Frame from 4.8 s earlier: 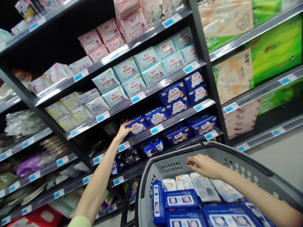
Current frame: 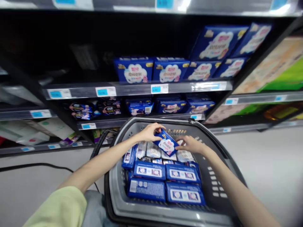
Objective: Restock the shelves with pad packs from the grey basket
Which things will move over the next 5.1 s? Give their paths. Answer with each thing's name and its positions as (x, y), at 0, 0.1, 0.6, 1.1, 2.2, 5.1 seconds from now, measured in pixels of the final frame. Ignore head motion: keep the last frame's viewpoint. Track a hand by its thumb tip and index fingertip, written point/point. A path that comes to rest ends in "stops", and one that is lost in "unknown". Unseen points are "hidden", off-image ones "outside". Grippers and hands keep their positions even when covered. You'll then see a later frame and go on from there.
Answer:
blue pad pack with cloud logo: (166, 143) (164, 145) (165, 148) (165, 150) (176, 96) hidden
left hand: (161, 139)/(165, 130) (164, 140)/(163, 134) (161, 145)/(161, 134) (156, 151)/(158, 140) (155, 106)/(151, 86) unknown
right hand: (176, 149)/(175, 142) (176, 154)/(172, 143) (175, 157)/(176, 152) (177, 156)/(182, 151) (182, 145)/(179, 134) (182, 141)/(178, 135)

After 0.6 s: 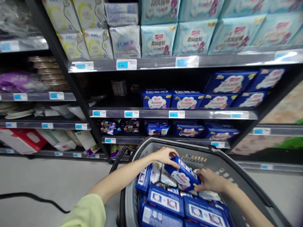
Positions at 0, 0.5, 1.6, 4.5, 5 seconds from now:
blue pad pack with cloud logo: (183, 175) (182, 177) (194, 124) hidden hidden
left hand: (179, 170)/(179, 158) (173, 177)/(175, 164) (176, 131)/(172, 114) unknown
right hand: (196, 189)/(197, 183) (198, 189)/(204, 184) (204, 175)/(199, 161) (204, 170)/(197, 162) (204, 170)/(197, 160)

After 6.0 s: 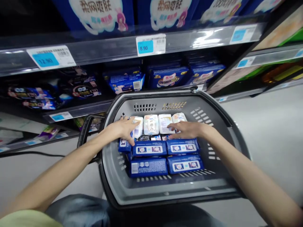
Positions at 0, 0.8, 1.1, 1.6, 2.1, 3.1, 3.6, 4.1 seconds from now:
blue pad pack with cloud logo: (125, 143) (128, 148) (151, 122) (153, 127) (151, 129) (150, 129) (153, 127) (159, 117)
left hand: (132, 146)/(139, 123) (141, 133)/(146, 125) (151, 129)/(157, 113) (152, 134)/(159, 114) (150, 124)/(152, 112) (151, 123)/(151, 114) (148, 123)/(146, 114) (145, 126)/(145, 108)
right hand: (169, 138)/(168, 128) (169, 143)/(167, 133) (161, 137)/(158, 117) (157, 135)/(155, 120) (159, 133)/(156, 120) (155, 132)/(157, 125) (157, 130)/(159, 122) (170, 120)/(167, 116)

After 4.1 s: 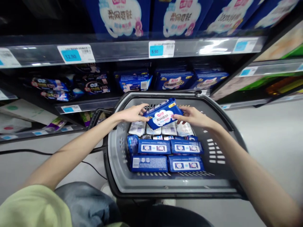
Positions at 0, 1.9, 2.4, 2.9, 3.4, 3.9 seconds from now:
blue pad pack with cloud logo: (163, 115) (163, 115) (164, 112) (165, 103) (163, 102) (162, 106)
left hand: (149, 122)/(150, 106) (148, 131)/(152, 112) (151, 120)/(151, 103) (147, 102)/(146, 91) (146, 102)/(147, 96) (153, 110)/(150, 98)
right hand: (173, 117)/(171, 115) (178, 103)/(172, 103) (179, 101)/(171, 104) (178, 104)/(170, 106) (167, 116)/(173, 104) (166, 121)/(169, 102)

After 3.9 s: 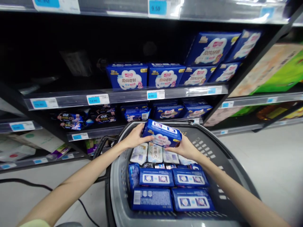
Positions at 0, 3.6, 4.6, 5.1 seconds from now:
left hand: (154, 138)/(151, 127) (144, 52)/(135, 56) (160, 149)/(167, 144) (146, 102)/(150, 89)
right hand: (166, 148)/(168, 131) (176, 162)/(170, 152) (186, 181)/(171, 163) (189, 189)/(171, 168)

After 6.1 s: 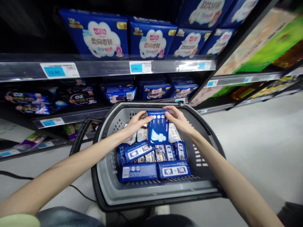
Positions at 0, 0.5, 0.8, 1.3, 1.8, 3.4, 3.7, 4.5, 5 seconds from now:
blue pad pack with cloud logo: (158, 127) (158, 127) (157, 127) (156, 127) (152, 134) (151, 119) (150, 119) (158, 118) (161, 115)
left hand: (154, 116)/(152, 113) (153, 117)/(152, 114) (153, 116)/(151, 114) (158, 135)/(158, 124) (149, 125)/(153, 122) (140, 103)/(142, 110) (139, 104)/(141, 110) (143, 105)/(146, 111) (154, 124)/(149, 114)
right hand: (164, 113)/(163, 110) (165, 114)/(166, 107) (164, 114)/(164, 108) (158, 115)/(155, 121) (156, 128)/(157, 124) (166, 111)/(163, 110) (164, 112)/(163, 110) (170, 107)/(174, 108) (177, 103)/(173, 108)

